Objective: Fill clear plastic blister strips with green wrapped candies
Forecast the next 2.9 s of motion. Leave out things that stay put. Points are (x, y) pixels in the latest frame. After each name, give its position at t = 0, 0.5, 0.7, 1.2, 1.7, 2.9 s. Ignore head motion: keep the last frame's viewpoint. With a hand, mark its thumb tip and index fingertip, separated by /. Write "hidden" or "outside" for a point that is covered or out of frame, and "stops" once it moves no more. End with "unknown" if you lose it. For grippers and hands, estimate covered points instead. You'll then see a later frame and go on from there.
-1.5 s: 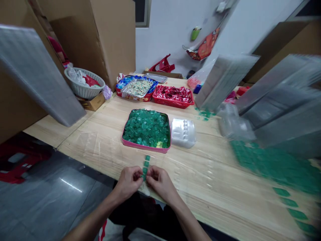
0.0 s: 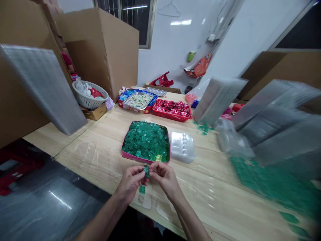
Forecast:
green wrapped candy: (146, 171) (148, 180) (148, 183) (145, 192) (141, 194) hidden
left hand: (148, 172)/(149, 171) (150, 185)/(146, 183) (150, 188)/(144, 183) (144, 193)/(142, 186) (135, 198)/(140, 198) (132, 194)/(137, 195)
right hand: (148, 173)/(150, 170) (149, 182)/(152, 183) (149, 184)/(151, 185) (147, 191)/(151, 189) (149, 196)/(144, 199) (143, 201)/(135, 202)

